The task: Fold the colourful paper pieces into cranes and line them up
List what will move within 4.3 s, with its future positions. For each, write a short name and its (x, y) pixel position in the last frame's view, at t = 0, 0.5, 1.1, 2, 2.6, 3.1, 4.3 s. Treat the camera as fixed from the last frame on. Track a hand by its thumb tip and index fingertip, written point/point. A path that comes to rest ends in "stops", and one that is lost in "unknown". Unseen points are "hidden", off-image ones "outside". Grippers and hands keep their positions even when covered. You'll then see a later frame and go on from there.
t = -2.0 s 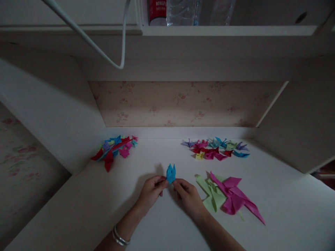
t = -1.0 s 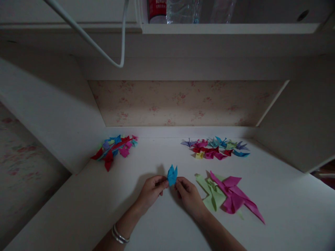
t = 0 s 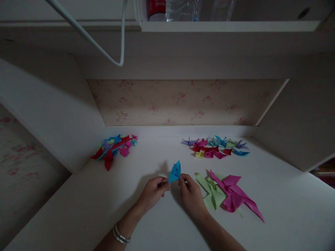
blue paper crane: (175, 173) (174, 172) (172, 176) (181, 168) (181, 168) (182, 167) (235, 159)
left hand: (171, 184)/(171, 187) (167, 179)/(169, 185) (168, 178)/(168, 179) (184, 172)/(181, 178) (180, 169)/(178, 177) (182, 168)/(179, 175) (234, 159)/(231, 165)
right hand: (180, 178)/(177, 180) (179, 178)/(176, 181) (177, 180)/(174, 183) (185, 180)/(182, 179) (185, 180)/(182, 179) (187, 178)/(183, 176) (292, 176)/(288, 174)

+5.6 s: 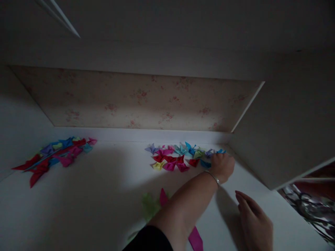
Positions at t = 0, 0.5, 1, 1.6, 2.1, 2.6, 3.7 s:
left hand: (230, 163)/(229, 164) (140, 190)/(129, 212) (81, 215)/(72, 235) (74, 220)/(66, 238) (71, 222)/(60, 242) (70, 222)/(59, 243) (72, 221)/(63, 241)
right hand: (239, 197)/(236, 194) (241, 200)/(239, 196) (148, 223)/(154, 211) (43, 248)/outside outside outside outside

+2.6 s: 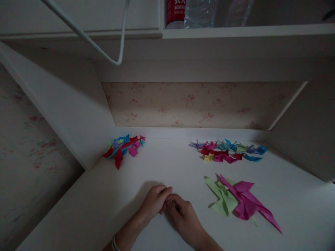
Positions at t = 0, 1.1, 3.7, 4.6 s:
magenta paper crane: (133, 151) (133, 151) (135, 151) (179, 181)
left hand: (173, 187)/(168, 200) (173, 187)/(169, 200) (174, 194)/(180, 198) (173, 184)/(173, 190)
right hand: (169, 201)/(163, 209) (169, 201)/(163, 207) (137, 154)/(136, 155) (183, 183)/(181, 185)

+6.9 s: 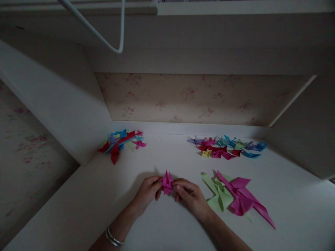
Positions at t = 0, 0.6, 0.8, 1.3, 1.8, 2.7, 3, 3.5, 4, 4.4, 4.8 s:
magenta paper crane: (167, 184) (169, 188) (171, 186) (173, 180) (174, 179) (173, 182) stops
left hand: (165, 179)/(165, 189) (166, 177)/(166, 187) (166, 178)/(166, 187) (168, 180)/(169, 172) (171, 184)/(172, 189) (172, 188)/(173, 192) (173, 188)/(175, 190) (173, 187)/(174, 191) (171, 188)/(173, 193) stops
right hand: (177, 187)/(171, 186) (172, 189)/(168, 187) (174, 185)/(169, 185) (178, 180)/(173, 180) (179, 177)/(174, 179) (175, 186)/(170, 181) stops

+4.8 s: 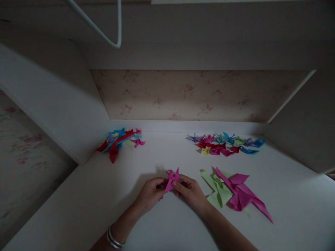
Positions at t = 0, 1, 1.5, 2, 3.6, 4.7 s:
magenta paper crane: (172, 179) (195, 144) (190, 143) stops
small red origami piece: (202, 145) (202, 145) (202, 145) (202, 145) (202, 145) (195, 149)
left hand: (171, 185)/(172, 191) (170, 184)/(171, 183) (170, 184)/(171, 184) (170, 184)/(171, 184) (171, 184)/(170, 189) (171, 185)/(171, 190)
right hand: (173, 183)/(168, 178) (196, 144)/(195, 150) (194, 144)/(195, 147) (196, 144)/(197, 147) (206, 145)/(203, 144) (196, 150)/(196, 150)

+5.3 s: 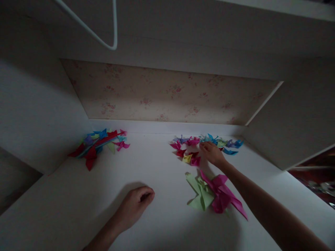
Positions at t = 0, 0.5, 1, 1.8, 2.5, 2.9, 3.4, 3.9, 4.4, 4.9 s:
small magenta origami piece: (209, 158) (209, 158) (209, 158) (209, 158) (209, 158) (209, 158) (204, 161) (202, 163) stops
small red origami piece: (218, 150) (218, 150) (218, 150) (218, 150) (208, 157) stops

